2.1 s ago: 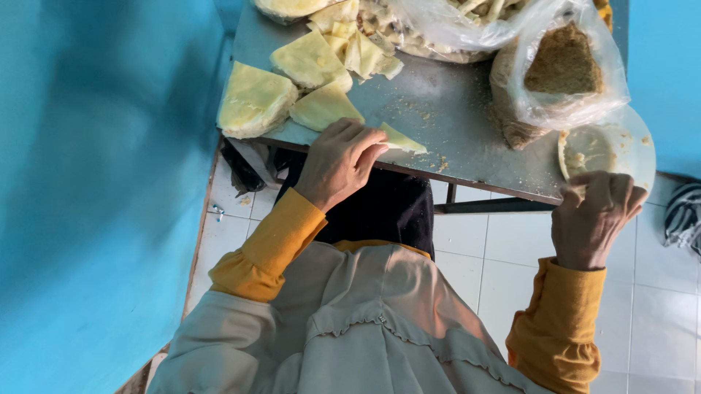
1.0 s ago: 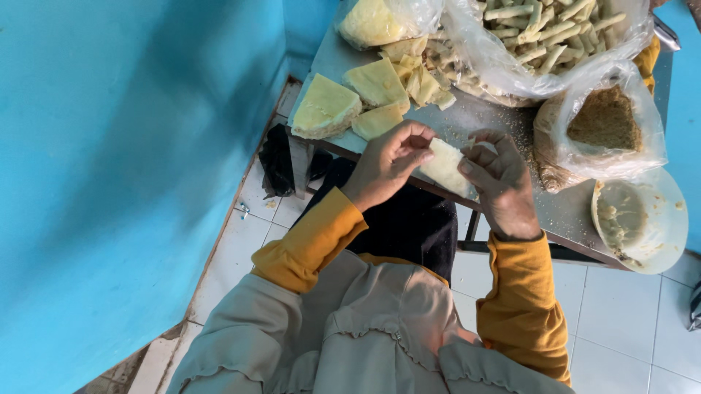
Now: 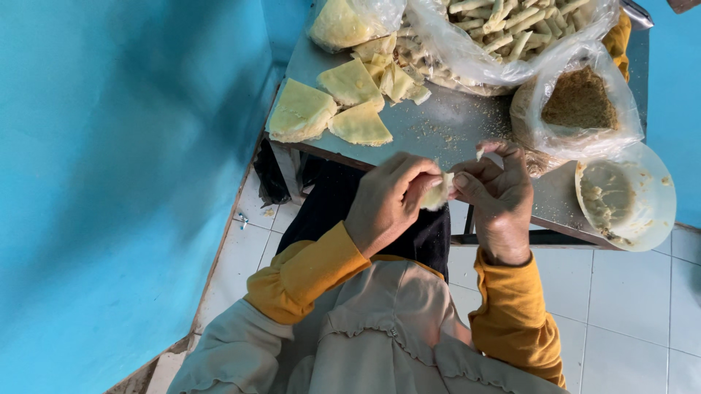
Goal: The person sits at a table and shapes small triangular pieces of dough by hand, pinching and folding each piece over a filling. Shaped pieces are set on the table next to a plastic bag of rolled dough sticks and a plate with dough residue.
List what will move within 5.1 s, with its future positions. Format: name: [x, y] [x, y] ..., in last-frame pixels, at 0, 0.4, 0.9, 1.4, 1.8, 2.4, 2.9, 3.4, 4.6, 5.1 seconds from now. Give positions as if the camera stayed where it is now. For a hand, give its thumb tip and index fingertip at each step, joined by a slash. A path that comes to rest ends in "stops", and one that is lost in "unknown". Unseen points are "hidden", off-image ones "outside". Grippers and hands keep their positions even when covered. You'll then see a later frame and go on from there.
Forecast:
triangular dough wrapper: [436, 192] [443, 173] [460, 166] [423, 159] [423, 159] [421, 165] stops
thin folded dough wrapper: hidden hidden [396, 153] [366, 137] [339, 122] stops
left hand: [435, 177]/[429, 167] [425, 174]/[423, 173] [364, 144]/[368, 147] [363, 128]/[368, 90] [407, 186]/[409, 174] [397, 178]/[403, 169] [401, 177]/[401, 168] [401, 177]/[401, 169] [402, 179]/[403, 168] [404, 183]/[403, 166]
right hand: [463, 176]/[483, 149] [472, 167]/[486, 144] [490, 161]/[507, 144] [416, 174]/[428, 131] [452, 167]/[434, 140] [426, 189]/[419, 143] [456, 157]/[431, 137] [429, 175]/[432, 130] [435, 59]/[437, 45] [443, 68]/[452, 51]

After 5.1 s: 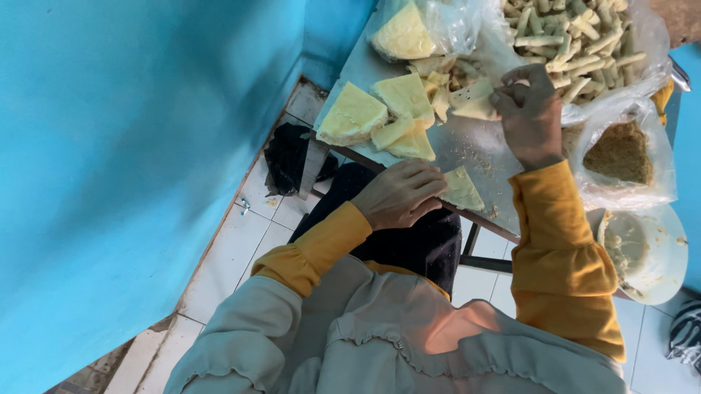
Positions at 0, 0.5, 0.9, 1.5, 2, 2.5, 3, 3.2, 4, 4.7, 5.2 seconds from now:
ragged dough wrapper scrap: [474, 101] [474, 122] [456, 112] [465, 119] [474, 93] [461, 111] stops
small dough wrapper patch: hidden hidden hidden [466, 149] [499, 172] [454, 188] [460, 190] [460, 190] [460, 190] hidden hidden
left hand: [441, 204]/[444, 187] [466, 127]/[459, 102] [452, 112]/[446, 104] [469, 120]/[466, 104] [475, 104]/[471, 94] [459, 138]/[468, 134] [442, 201]/[448, 189] [439, 201]/[448, 189] [440, 200]/[447, 188] [445, 191]/[438, 183] [449, 183]/[443, 180]
right hand: [494, 97]/[507, 81] [498, 105]/[509, 89] [498, 95]/[503, 76] [470, 138]/[488, 97] [496, 164]/[519, 126] [452, 191]/[465, 133] [561, 156]/[586, 142] [596, 147]/[613, 140] [607, 145]/[634, 130] [468, 193]/[478, 183] [490, 194]/[492, 180]

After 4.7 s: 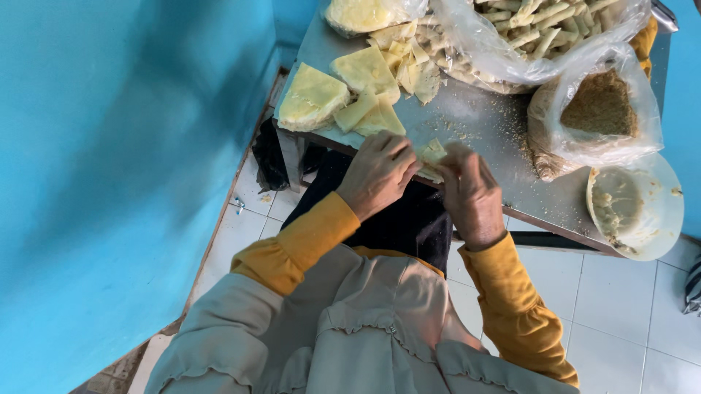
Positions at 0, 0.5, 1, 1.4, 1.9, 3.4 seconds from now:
left hand: [419, 166]/[410, 159] [421, 158]/[413, 155] [420, 177]/[430, 165] [415, 174]/[425, 166] [423, 172]/[428, 159] [419, 169]/[420, 156]
right hand: [442, 166]/[448, 154] [465, 165]/[465, 149] [460, 165]/[459, 135] [436, 184]/[451, 147] [445, 157]/[451, 125] [441, 157]/[452, 130]

